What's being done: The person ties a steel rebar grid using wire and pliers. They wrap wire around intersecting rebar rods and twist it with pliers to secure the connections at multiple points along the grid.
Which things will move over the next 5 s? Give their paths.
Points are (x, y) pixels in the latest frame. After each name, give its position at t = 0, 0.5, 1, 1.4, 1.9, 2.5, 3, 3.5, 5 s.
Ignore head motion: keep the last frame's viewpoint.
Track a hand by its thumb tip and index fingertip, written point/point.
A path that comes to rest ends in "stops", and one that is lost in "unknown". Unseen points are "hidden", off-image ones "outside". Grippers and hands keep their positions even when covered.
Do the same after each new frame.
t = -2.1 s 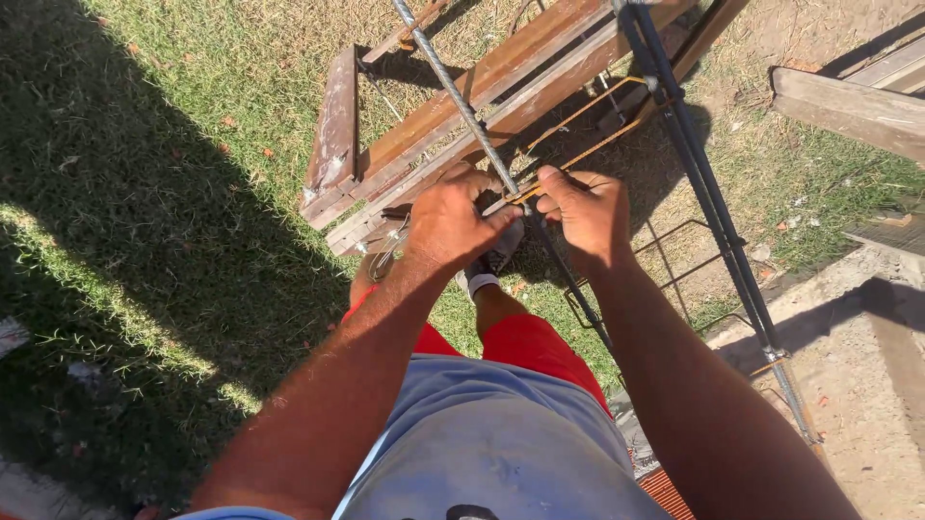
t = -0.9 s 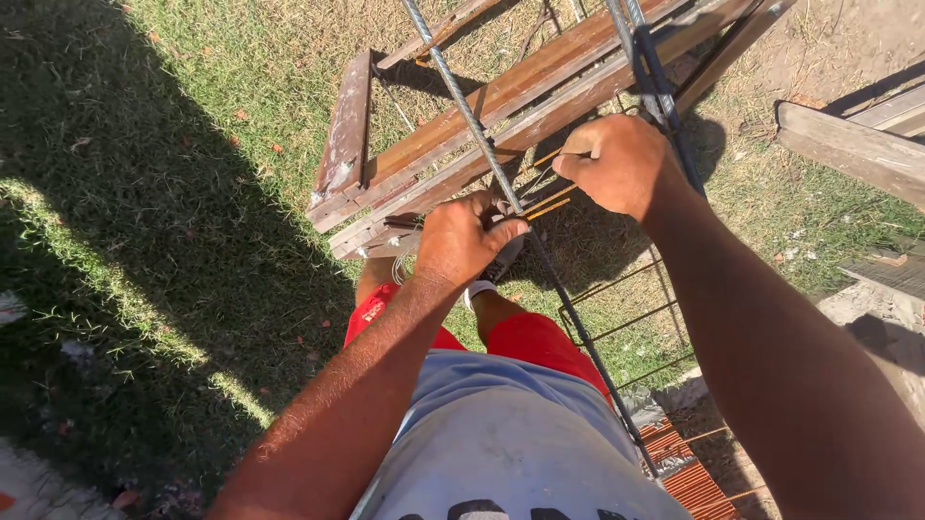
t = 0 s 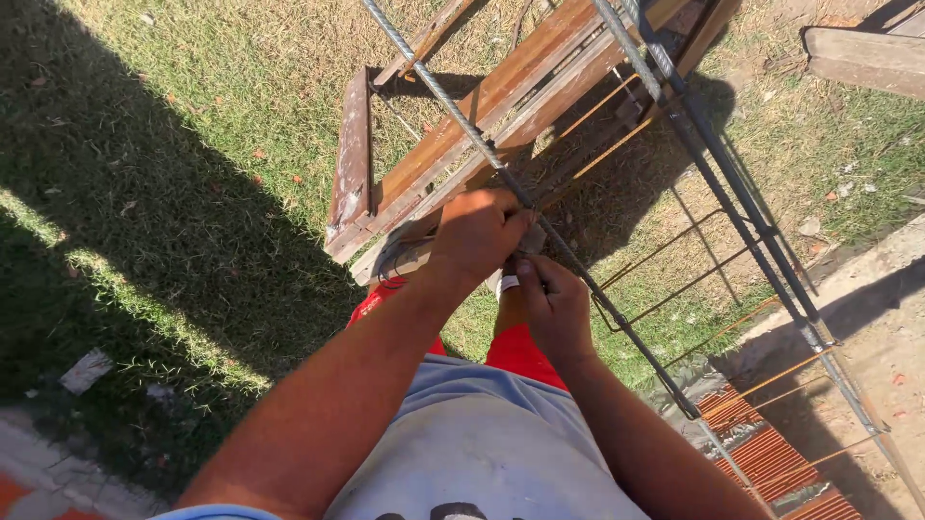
coil of thin tie wire: (396, 257) (384, 242) (401, 250) (394, 241) (392, 235) hidden hidden hidden hidden
left hand: (534, 213)/(517, 218) (514, 202)/(512, 209) (547, 240)/(535, 178) (540, 221)/(543, 189) (542, 220)/(543, 193) (543, 212)/(552, 186) (543, 216)/(547, 193) (548, 208)/(549, 189) (566, 195)/(564, 181)
right hand: (525, 258)/(510, 260) (512, 236)/(514, 230) (519, 239)/(521, 232) (515, 232)/(517, 233) (524, 214)/(518, 221) (526, 200)/(516, 202) (512, 222)/(504, 220) (551, 219)/(538, 228) (560, 205)/(535, 212)

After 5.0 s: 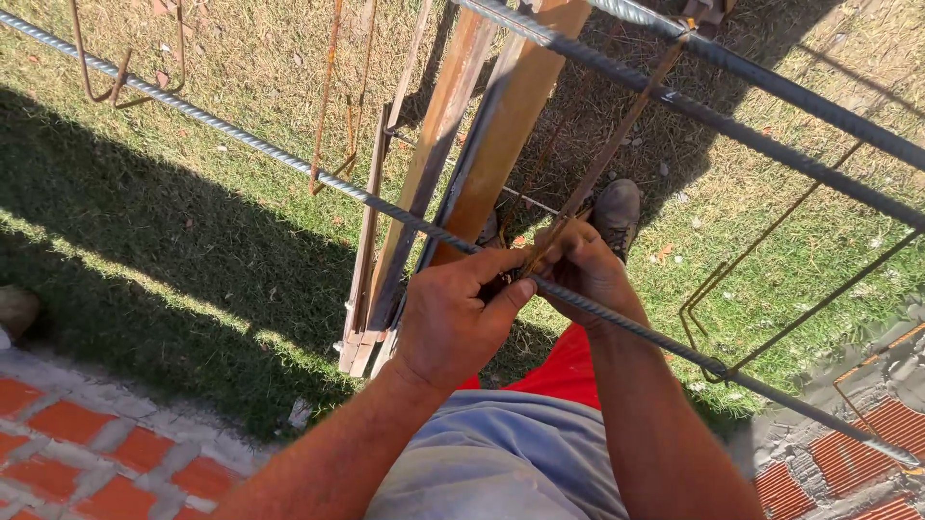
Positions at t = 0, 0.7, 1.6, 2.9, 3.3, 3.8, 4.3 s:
coil of thin tie wire: hidden hidden (627, 407) (629, 367) (633, 369) (647, 355) (625, 381)
left hand: (531, 270)/(530, 246) (517, 278)/(514, 242) (594, 397)/(605, 387) (505, 278)/(497, 295) (517, 287)/(516, 296) (509, 283)/(508, 288) (511, 272)/(492, 278)
right hand: (573, 237)/(548, 250) (504, 280)/(489, 239) (519, 279)/(480, 258) (539, 286)/(530, 268) (544, 279)/(531, 274) (558, 290)/(541, 272) (575, 283)/(575, 271)

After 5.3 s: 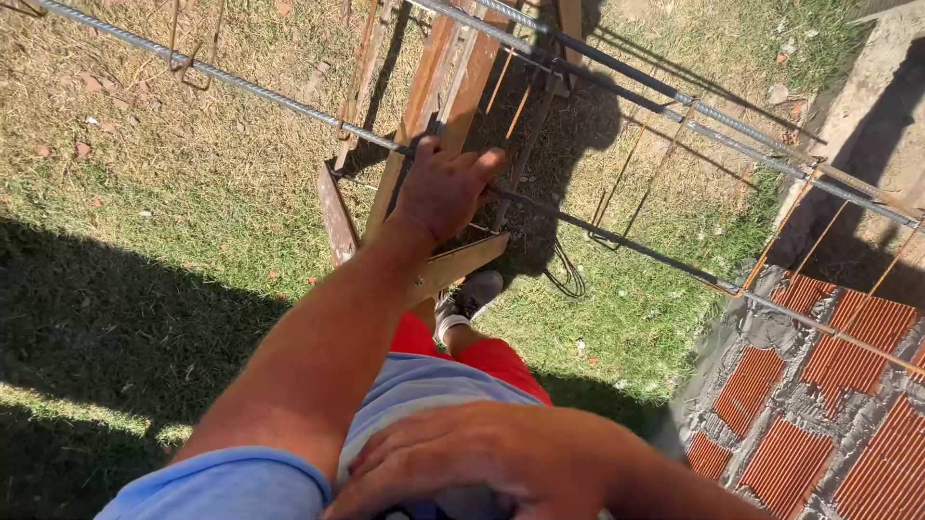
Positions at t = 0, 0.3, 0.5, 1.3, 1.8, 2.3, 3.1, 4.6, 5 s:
long-handled steel pliers: hidden hidden hidden (714, 149) (521, 278) (510, 258) (515, 258) (499, 273) (486, 262)
left hand: (476, 184)/(504, 151) (479, 202)/(467, 174) (477, 200)/(470, 180) (485, 200)/(475, 199) (487, 207)/(481, 210) (485, 196)/(484, 205) (483, 190)/(480, 202) (541, 416)/(542, 374) (485, 469)/(501, 404)
right hand: outside/(355, 503) outside outside (706, 178)/(616, 182) (509, 254)/(517, 296) (487, 231)/(496, 275) (489, 228)/(494, 267) (479, 239)/(483, 269) (450, 245)/(482, 267)

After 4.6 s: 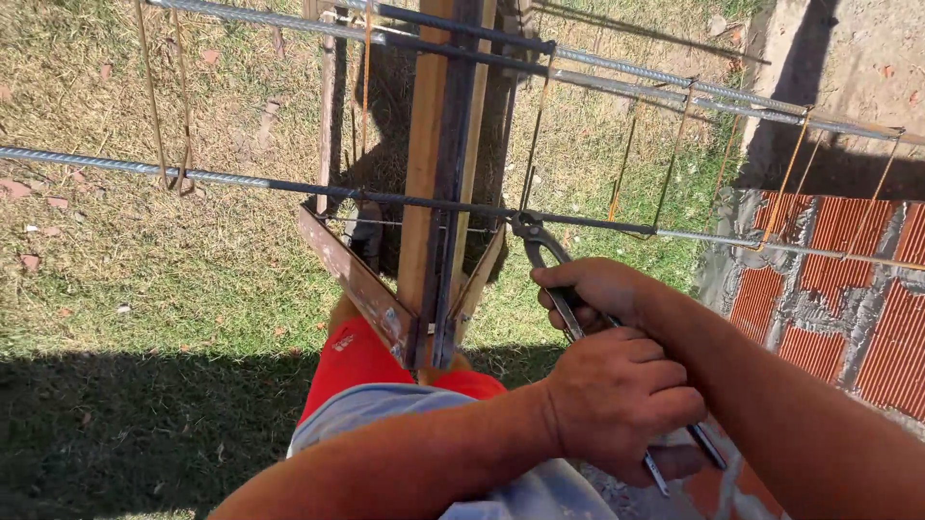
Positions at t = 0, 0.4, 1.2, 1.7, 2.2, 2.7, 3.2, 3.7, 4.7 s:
coil of thin tie wire: hidden hidden (545, 243) (558, 261) (529, 283) (498, 306) (597, 252) (555, 248) hidden
long-handled steel pliers: (581, 311) (559, 299) (567, 314) (551, 316) (569, 326) (559, 323) (556, 323) (520, 325) (604, 377)
left hand: (700, 458)/(681, 413) outside/(624, 438) (686, 463)/(672, 468) (568, 515)/(583, 489) (685, 486)/(657, 479) (606, 419)/(572, 413) (639, 486)/(628, 465) (647, 508)/(670, 492) (566, 435)/(587, 409)
right hand: (533, 272)/(547, 302) (510, 288)/(538, 295) (526, 283)/(526, 297) (519, 276)/(510, 307) (523, 287)/(520, 300) (514, 278)/(514, 292) (523, 261)/(511, 281) (509, 333)/(491, 316) (582, 376)/(583, 376)

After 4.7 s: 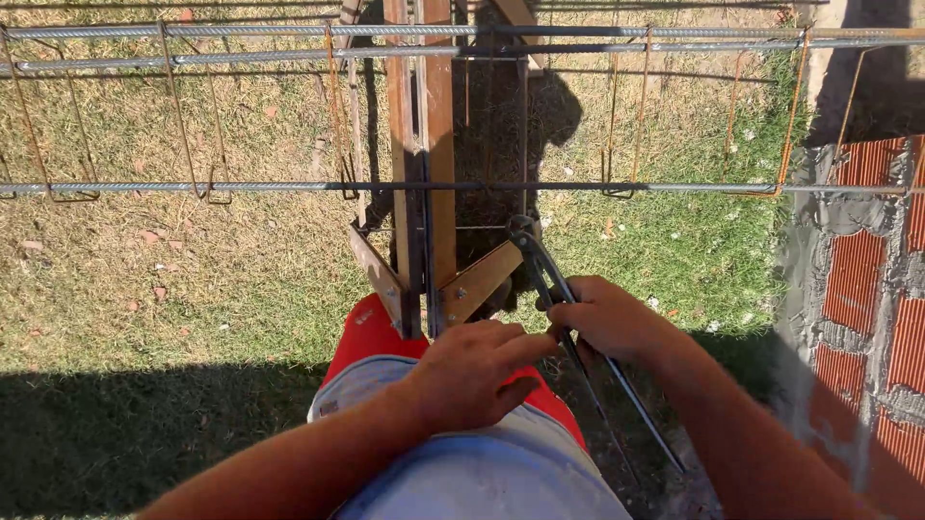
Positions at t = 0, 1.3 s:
long-handled steel pliers: (575, 325) (550, 287)
left hand: (530, 379)/(545, 351) (531, 344)/(545, 349)
right hand: (553, 325)/(555, 326) (536, 285)/(533, 294)

